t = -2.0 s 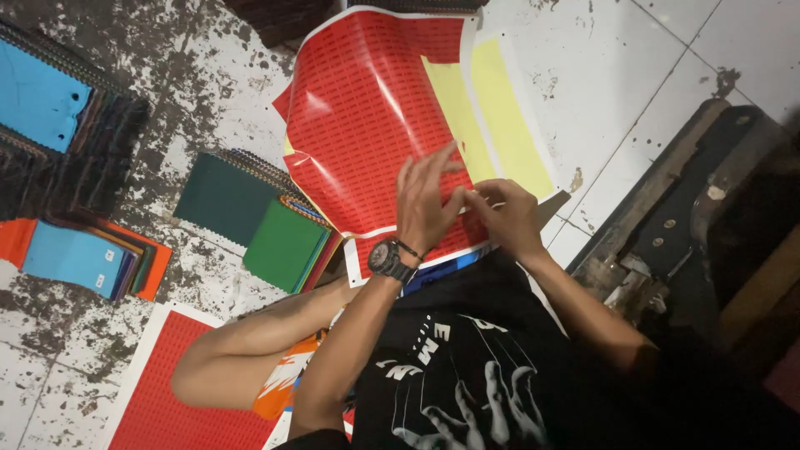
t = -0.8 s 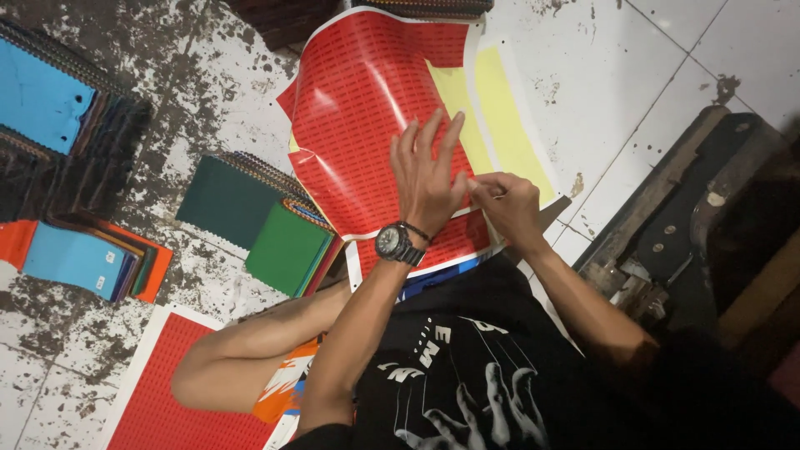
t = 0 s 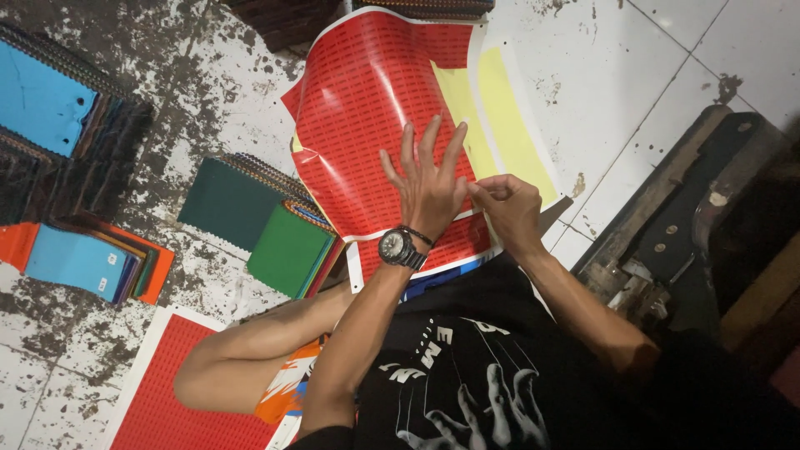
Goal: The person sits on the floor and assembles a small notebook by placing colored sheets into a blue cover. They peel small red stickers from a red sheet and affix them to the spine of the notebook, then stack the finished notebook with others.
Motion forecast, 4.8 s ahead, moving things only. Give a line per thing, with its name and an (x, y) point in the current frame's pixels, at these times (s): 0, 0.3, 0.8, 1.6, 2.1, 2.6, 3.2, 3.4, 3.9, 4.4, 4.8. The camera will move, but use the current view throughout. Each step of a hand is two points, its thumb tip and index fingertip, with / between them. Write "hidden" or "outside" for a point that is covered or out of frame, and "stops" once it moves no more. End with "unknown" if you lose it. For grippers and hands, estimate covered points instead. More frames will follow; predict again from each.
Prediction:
green fabric swatch book: (264, 225) (264, 225) (264, 225) (264, 225) (264, 225) (273, 230) (282, 222) (278, 225) stops
small red sticker: hidden hidden hidden (208, 269) (194, 221) (195, 219) (202, 216) hidden hidden hidden hidden
small red sticker: hidden hidden hidden hidden hidden hidden hidden (154, 255) (190, 234) (193, 220) (194, 221)
left hand: (457, 177)/(463, 127) (457, 174)/(462, 127) (413, 183)/(348, 140) (149, 299)/(188, 271) (199, 266)/(179, 253) (202, 268)/(185, 241) (212, 261)/(172, 236) (192, 271)/(139, 248) (194, 253)/(157, 227) (194, 270)/(188, 245) (184, 260)/(185, 239)
right hand: (462, 185)/(474, 184) (491, 172)/(495, 172) (437, 181)/(429, 147) (210, 267)/(208, 262) (196, 220)/(201, 216) (204, 213)/(211, 210) (204, 200)/(206, 199) (195, 207)/(208, 205) (202, 227)/(201, 226) (201, 212)/(211, 211) (214, 214)/(226, 206)

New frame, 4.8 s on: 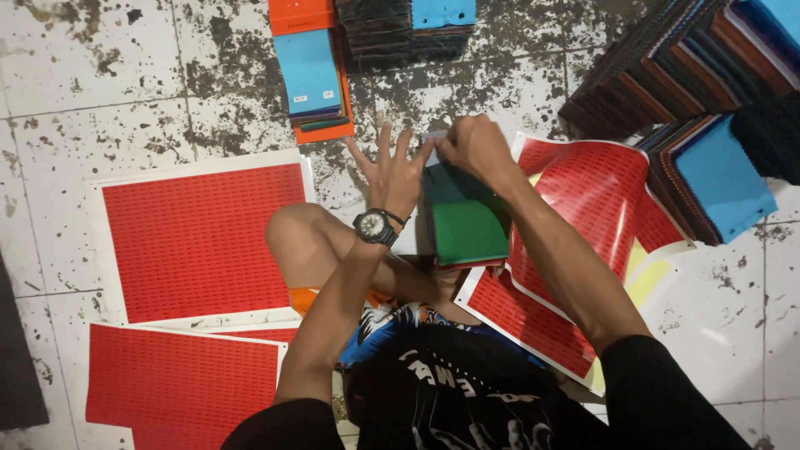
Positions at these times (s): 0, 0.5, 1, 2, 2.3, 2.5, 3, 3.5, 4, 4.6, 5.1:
left hand: (409, 154)/(427, 144) (396, 163)/(408, 122) (406, 153)/(407, 108) (408, 160)/(427, 148) (415, 155)/(429, 149) (415, 161)/(428, 148) (403, 148)/(401, 115) (407, 150)/(415, 122) (413, 165)/(430, 147) (412, 169)/(426, 143) (411, 168)/(420, 141)
right hand: (444, 149)/(451, 153) (447, 134)/(453, 140) (443, 173)/(441, 165) (438, 145)/(443, 151) (445, 148)/(451, 130) (451, 136)/(447, 131) (452, 182)/(448, 169) (446, 150)/(444, 150) (441, 143)/(444, 147) (451, 139)/(457, 135) (449, 135)/(460, 137)

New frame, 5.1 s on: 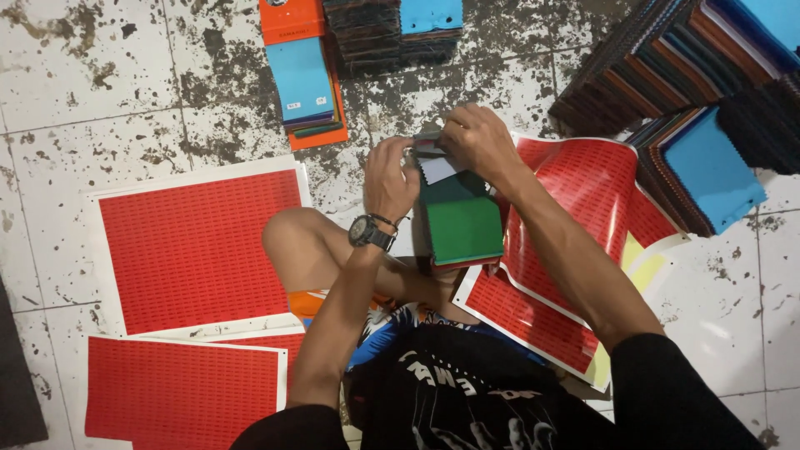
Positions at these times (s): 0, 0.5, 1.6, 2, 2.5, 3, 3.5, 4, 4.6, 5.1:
curled red sticker sheet: (572, 219) (572, 219) (572, 219) (572, 219) (572, 219) (587, 226) (584, 220) (582, 216) (592, 220) (595, 220)
left hand: (404, 168)/(412, 141) (401, 165)/(416, 129) (426, 174)/(434, 162) (430, 181)/(436, 165) (500, 183)/(510, 178) (612, 298)/(631, 296) (592, 293)/(615, 286) (583, 298)/(610, 297) (584, 309)/(603, 296) (610, 293)/(606, 286)
right hand: (440, 135)/(451, 136) (467, 193)/(440, 140) (461, 198)/(454, 196) (465, 190)/(457, 192) (640, 231)/(638, 214) (626, 316)/(624, 306) (599, 310)/(599, 305) (593, 301)/(601, 305) (620, 313)/(617, 309) (606, 314)/(616, 305)

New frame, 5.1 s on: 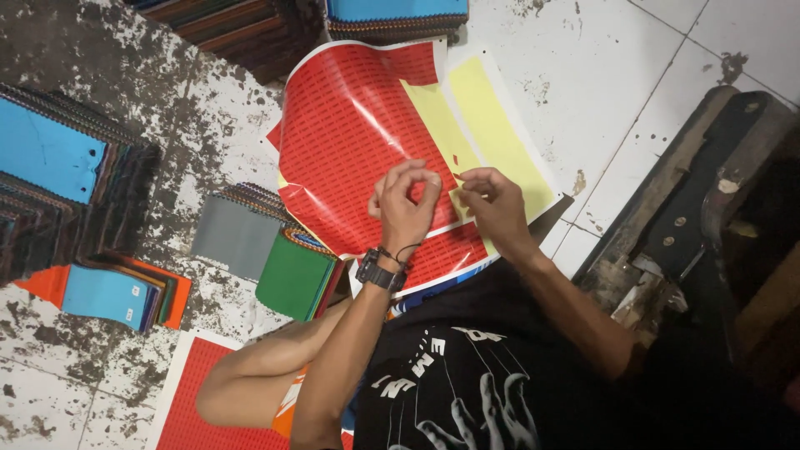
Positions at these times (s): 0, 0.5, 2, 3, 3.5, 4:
left hand: (440, 181)/(437, 175) (448, 185)/(449, 175) (445, 177)/(456, 140) (433, 178)/(430, 128) (445, 177)/(393, 126) (296, 198)/(276, 167)
right hand: (461, 194)/(463, 176) (448, 194)/(458, 185) (442, 184)/(451, 178) (445, 182)/(451, 175) (450, 184)/(445, 168) (359, 161)/(330, 136)

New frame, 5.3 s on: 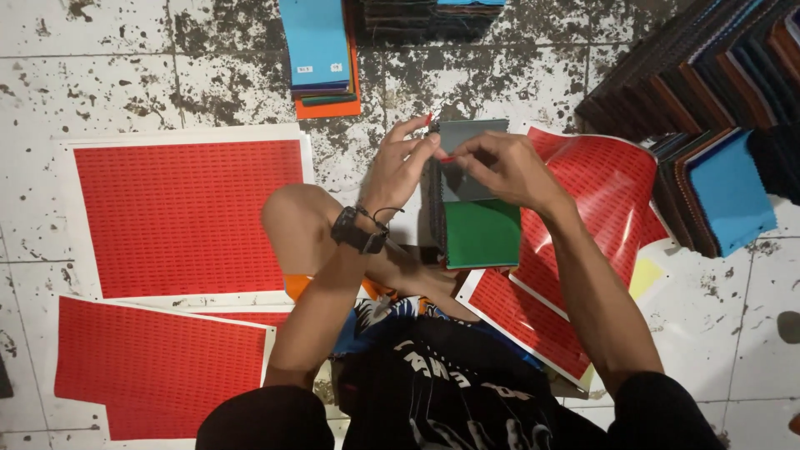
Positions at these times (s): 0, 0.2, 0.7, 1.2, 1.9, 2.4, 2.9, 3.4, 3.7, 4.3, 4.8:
small red sticker: (446, 160) (446, 161) (449, 135) (448, 131) (449, 131) hidden hidden hidden hidden hidden hidden
small red sticker: hidden hidden hidden hidden hidden (422, 122) (441, 135) (451, 131) (446, 133) hidden hidden
left hand: (438, 137)/(447, 156) (437, 139)/(447, 159) (425, 157)/(428, 134) (417, 155)/(441, 137) (420, 149)/(441, 119) (409, 151)/(412, 100) (420, 149)/(433, 108) (425, 149)/(430, 101) (408, 150)/(431, 135) (425, 144)/(442, 139) (410, 153)/(416, 96)
right hand: (460, 167)/(459, 162) (458, 171)/(457, 165) (460, 141)/(460, 142) (454, 138)/(456, 141) (467, 127)/(466, 123) (467, 130)/(466, 121) (454, 164)/(459, 154) (462, 136)/(458, 142) (455, 139)/(453, 143) (462, 142)/(467, 130) (470, 151)/(472, 152)

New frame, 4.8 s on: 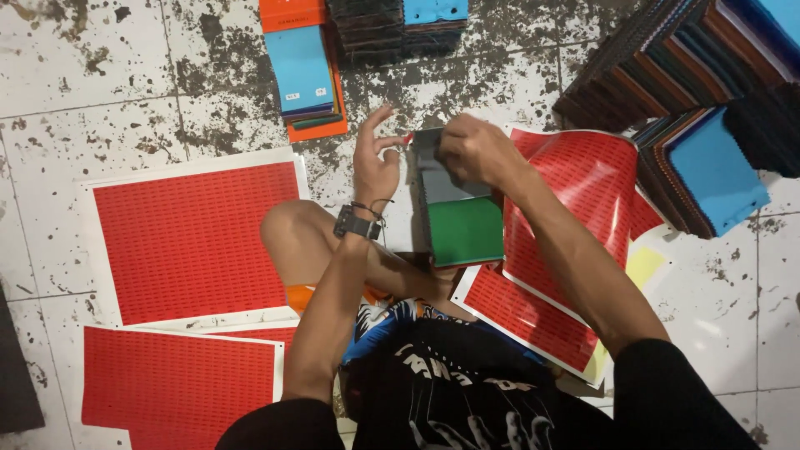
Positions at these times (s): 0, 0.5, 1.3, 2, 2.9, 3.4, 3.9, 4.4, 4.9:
left hand: (388, 158)/(386, 104) (395, 148)/(389, 98) (397, 152)/(417, 145) (396, 146)/(397, 110) (400, 156)/(417, 145) (406, 167)/(421, 145) (397, 169)/(410, 129) (391, 167)/(407, 122) (429, 182)/(436, 172)
right hand: (446, 152)/(448, 152) (436, 147)/(435, 149) (443, 140)/(441, 123) (431, 154)/(428, 148) (428, 143)/(432, 146) (444, 135)/(447, 128) (450, 150)/(454, 139) (455, 162)/(448, 146) (454, 195)/(451, 187)

